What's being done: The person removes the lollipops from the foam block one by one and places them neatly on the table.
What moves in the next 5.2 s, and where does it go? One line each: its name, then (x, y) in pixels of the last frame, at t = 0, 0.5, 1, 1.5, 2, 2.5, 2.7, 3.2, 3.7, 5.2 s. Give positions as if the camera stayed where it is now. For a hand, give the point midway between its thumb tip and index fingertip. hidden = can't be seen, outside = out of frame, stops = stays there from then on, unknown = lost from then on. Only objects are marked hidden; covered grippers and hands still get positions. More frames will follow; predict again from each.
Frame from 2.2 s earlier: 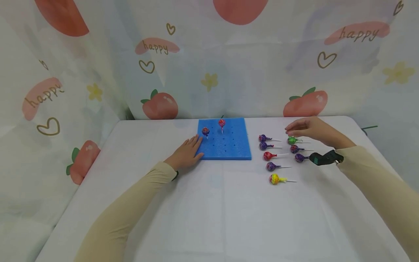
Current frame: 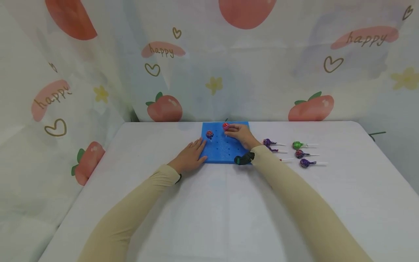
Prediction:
pink lollipop: (225, 127) (226, 127) (226, 127) (231, 123) (232, 123) (233, 122) (233, 122) (232, 121) (232, 120) (253, 124)
right hand: (233, 131) (232, 131) (233, 132) (236, 128) (237, 127) (237, 126) (238, 125) (237, 126) (237, 127) (263, 132)

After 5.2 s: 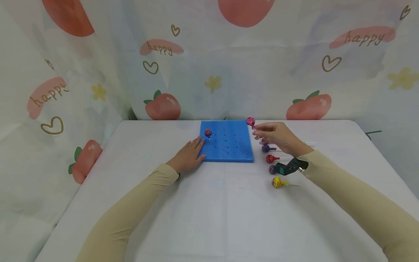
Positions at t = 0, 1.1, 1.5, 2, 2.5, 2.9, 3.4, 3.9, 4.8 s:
pink lollipop: (251, 123) (278, 139) (289, 145) (305, 156) (307, 167) (306, 171) stops
right hand: (261, 131) (294, 139) (306, 142) (320, 152) (320, 164) (319, 167) (320, 168) (328, 167) (329, 159)

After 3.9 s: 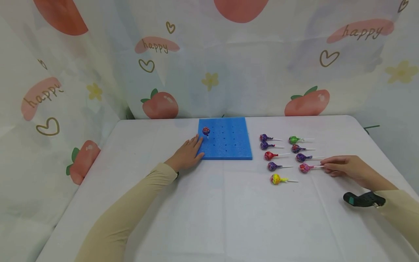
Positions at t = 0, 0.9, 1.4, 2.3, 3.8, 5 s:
right hand: (327, 163) (328, 156) (309, 137) (253, 122) (214, 134) (216, 131)

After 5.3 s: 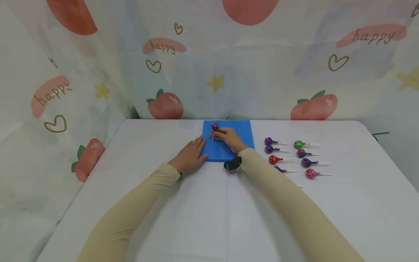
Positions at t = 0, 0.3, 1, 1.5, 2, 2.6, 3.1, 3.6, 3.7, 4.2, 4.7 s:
purple and red lollipop: (215, 129) (215, 129) (217, 127) (217, 126) (217, 126) (223, 126) (229, 127) (241, 129) (245, 128) (265, 129) (287, 133)
right hand: (221, 131) (220, 133) (220, 131) (221, 130) (222, 131) (228, 132) (234, 134) (249, 137) (253, 137) (274, 138) (300, 141)

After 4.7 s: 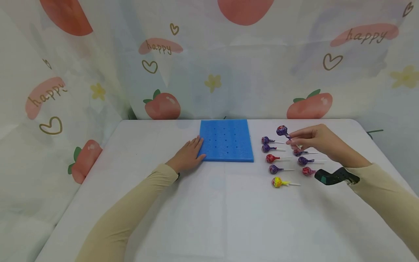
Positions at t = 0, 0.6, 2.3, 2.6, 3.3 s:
purple and red lollipop: (283, 132) (300, 150) (311, 182) stops
right hand: (296, 140) (317, 151) (328, 180) (330, 179) (339, 179)

